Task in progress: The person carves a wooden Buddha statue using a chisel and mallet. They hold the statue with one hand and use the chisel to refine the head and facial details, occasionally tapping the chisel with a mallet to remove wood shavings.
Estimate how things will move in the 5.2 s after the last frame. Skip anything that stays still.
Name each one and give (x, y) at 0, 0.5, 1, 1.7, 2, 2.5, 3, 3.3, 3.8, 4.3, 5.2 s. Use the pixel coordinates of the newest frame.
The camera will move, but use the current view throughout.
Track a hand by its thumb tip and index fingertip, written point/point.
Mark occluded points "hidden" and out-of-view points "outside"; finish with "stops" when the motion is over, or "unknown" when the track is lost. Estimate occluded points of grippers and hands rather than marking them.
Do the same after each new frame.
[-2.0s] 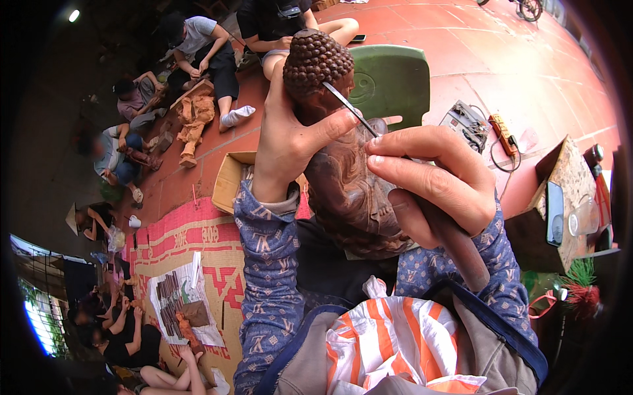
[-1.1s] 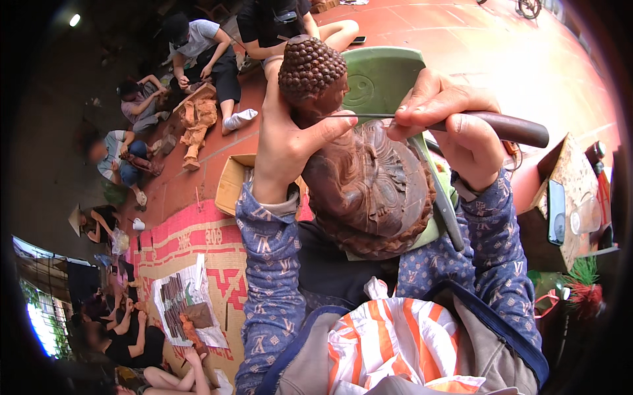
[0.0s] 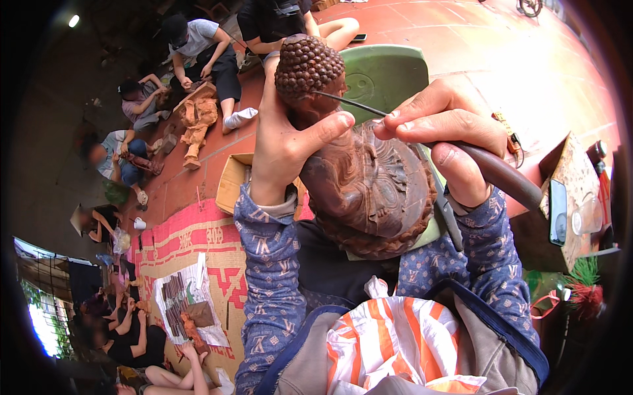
dark wooden Buddha statue: (351, 163) (351, 163) (351, 162) (351, 163) (344, 162) (344, 162) (344, 162) (340, 170) (331, 175) stops
wooden-handled chisel: (440, 140) (426, 146) (428, 135) (469, 153) (455, 199) (276, 231) (229, 221) (204, 173) (203, 167) (217, 179) (193, 167)
left hand: (347, 114)/(327, 74) (356, 121)/(318, 54) (357, 117)/(319, 53) (313, 122)/(258, 61) (396, 263)/(397, 245) (341, 242)/(328, 232) (279, 197)/(262, 190) (269, 103)/(235, 116) (269, 102)/(240, 105) (280, 102)/(255, 107) (267, 97)/(241, 101)
right hand: (444, 153)/(400, 132) (415, 153)/(388, 135) (415, 136)/(386, 120) (487, 143)/(441, 139) (410, 217)/(423, 224) (369, 255)/(375, 241) (373, 176)/(375, 152) (286, 145)/(314, 45) (287, 125)/(297, 64) (284, 125)/(298, 69) (286, 125)/(300, 71)

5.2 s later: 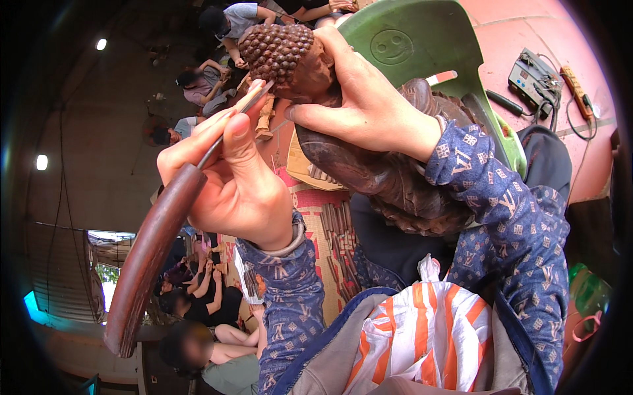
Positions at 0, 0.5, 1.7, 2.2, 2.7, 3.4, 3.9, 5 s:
dark wooden Buddha statue: (364, 155) (364, 156) (366, 154) (365, 156) (364, 149) (364, 150) (363, 148) (347, 135)
wooden-handled chisel: (181, 190) (174, 191) (220, 203) (227, 203) (208, 191) (220, 183) (197, 184) (374, 223)
left hand: (232, 109)/(215, 118) (243, 102)/(224, 108) (260, 121)/(227, 129) (272, 113)/(243, 122) (259, 121)/(227, 124) (263, 113)/(243, 122) (236, 150)/(229, 150) (317, 183)/(218, 63)
right hand: (299, 109)/(299, 50) (298, 111)/(296, 49) (296, 113)/(306, 49) (302, 110)/(302, 35) (306, 106)/(299, 36) (304, 104)/(302, 33) (304, 104)/(315, 52) (345, 264)/(323, 221)

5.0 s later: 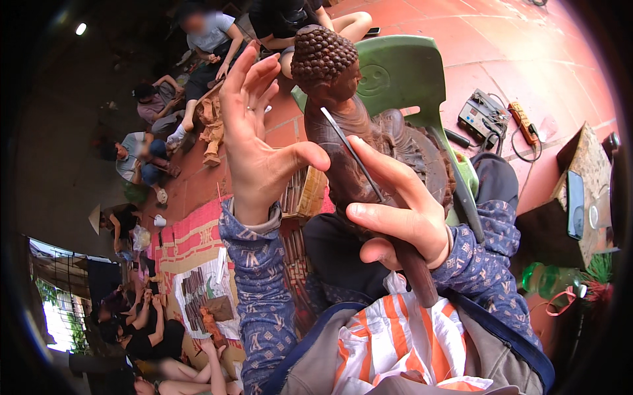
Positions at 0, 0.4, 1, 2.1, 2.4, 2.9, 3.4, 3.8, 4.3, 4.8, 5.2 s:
dark wooden Buddha statue: (368, 133) (377, 132) (379, 130) (383, 129) (384, 129) (385, 131) (384, 128) (383, 128) (392, 132) (371, 150) (364, 150)
wooden-handled chisel: (388, 212) (362, 180) (356, 184) (360, 188) (361, 188) (356, 186) (354, 189) (348, 189) (352, 200) (479, 160) (477, 147)
left hand: (341, 172)/(245, 48) (358, 115)/(320, 15) (353, 107)/(319, 16) (347, 125)/(317, 19) (342, 123)/(311, 21) (346, 116)/(310, 19) (346, 117)/(312, 20) (339, 119)/(315, 22) (341, 108)/(322, 21) (364, 95)/(317, 23) (286, 72)/(317, 19)
right hand: (353, 260)/(344, 210) (321, 215)/(336, 189) (315, 213)/(334, 187) (311, 219)/(337, 179) (316, 221)/(337, 183) (312, 215)/(334, 182) (308, 207)/(333, 190) (307, 202)/(329, 191) (295, 208)/(328, 186) (475, 159)/(455, 150) (476, 159)/(467, 119)

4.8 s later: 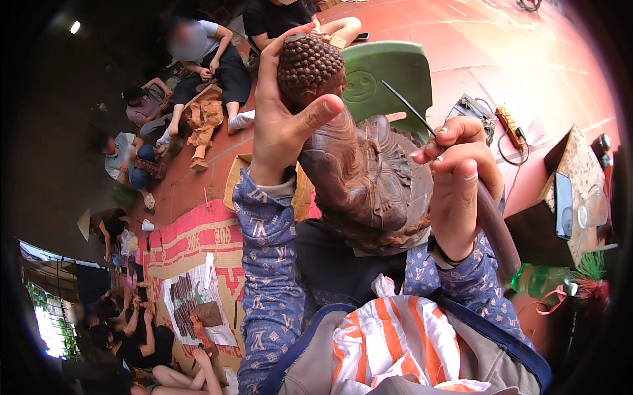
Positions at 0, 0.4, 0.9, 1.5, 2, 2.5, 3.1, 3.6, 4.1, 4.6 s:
wooden-handled chisel: (461, 166) (458, 153) (420, 133) (420, 132) (419, 90) (441, 74) (489, 101) (488, 164) (493, 176) (447, 170)
left hand: (342, 103)/(298, 29) (263, 82)/(298, 25) (351, 98)/(305, 33) (351, 100)/(308, 34) (351, 88)/(317, 38) (343, 84)/(313, 39) (353, 98)/(317, 43) (349, 94)/(314, 39) (342, 88)/(314, 43) (360, 116)/(310, 39)
right hand: (456, 165)/(437, 157) (458, 165)/(449, 125) (417, 130)/(399, 102) (461, 119)/(403, 110) (437, 72)/(401, 82) (413, 61)/(415, 80) (510, 89)/(476, 96) (496, 165)/(477, 143) (494, 166)/(471, 172) (497, 257)/(427, 147)

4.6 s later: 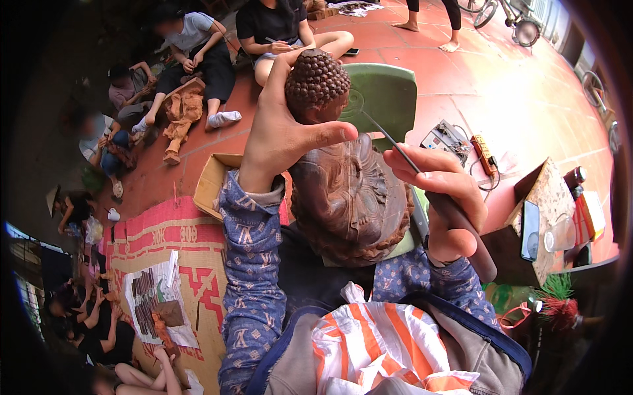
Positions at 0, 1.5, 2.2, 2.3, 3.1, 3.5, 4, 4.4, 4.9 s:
dark wooden Buddha statue: (341, 173) (339, 163) (329, 160) (329, 160) (336, 163) (333, 161) (332, 163) (330, 165) (329, 169)
wooden-handled chisel: (435, 195) (388, 190) (382, 187) (382, 188) (394, 187) (396, 187) (405, 182) (369, 205) (364, 208)
left hand: (361, 138)/(323, 55) (347, 112)/(309, 58) (354, 139)/(312, 56) (356, 139)/(313, 55) (360, 129)/(317, 53) (363, 140)/(324, 57) (358, 129)/(320, 59) (345, 132)/(316, 61) (347, 138)/(327, 58)
right hand: (472, 268)/(419, 173) (359, 208)/(381, 182) (363, 207)/(362, 181) (364, 206)/(359, 182) (359, 210)/(374, 186) (384, 227)/(375, 193) (389, 187)/(379, 184) (315, 207)/(345, 188) (316, 207)/(345, 193)

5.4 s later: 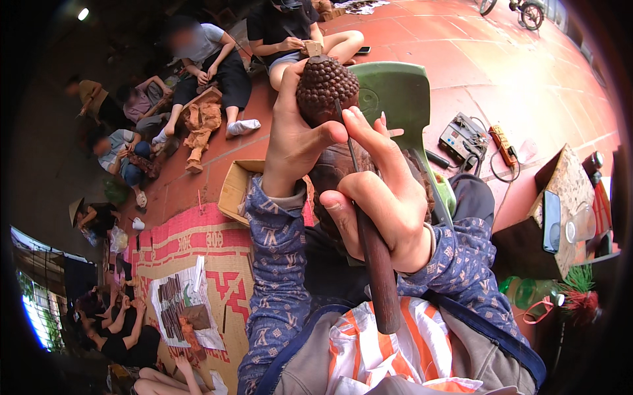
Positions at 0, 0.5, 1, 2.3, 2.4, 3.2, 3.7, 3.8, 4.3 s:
dark wooden Buddha statue: (341, 166) (341, 171) (356, 172) (354, 167) (356, 166) (359, 164) (358, 165) (354, 165) (352, 165)
wooden-handled chisel: (366, 209) (378, 205) (432, 171) (467, 94) (464, 99) (464, 106) (417, 168) (404, 174) (397, 179)
left hand: (345, 134)/(333, 63) (347, 128)/(333, 71) (359, 135)/(330, 68) (379, 134)/(328, 67) (380, 133)/(329, 60) (372, 135)/(323, 64) stops
right hand: (324, 198)/(349, 190) (337, 226)/(357, 187) (410, 179)/(402, 158) (407, 105)/(435, 115) (412, 114)/(435, 120) (474, 103)/(449, 124) (396, 186)/(394, 171) (375, 196)/(387, 176) (360, 196)/(382, 176)

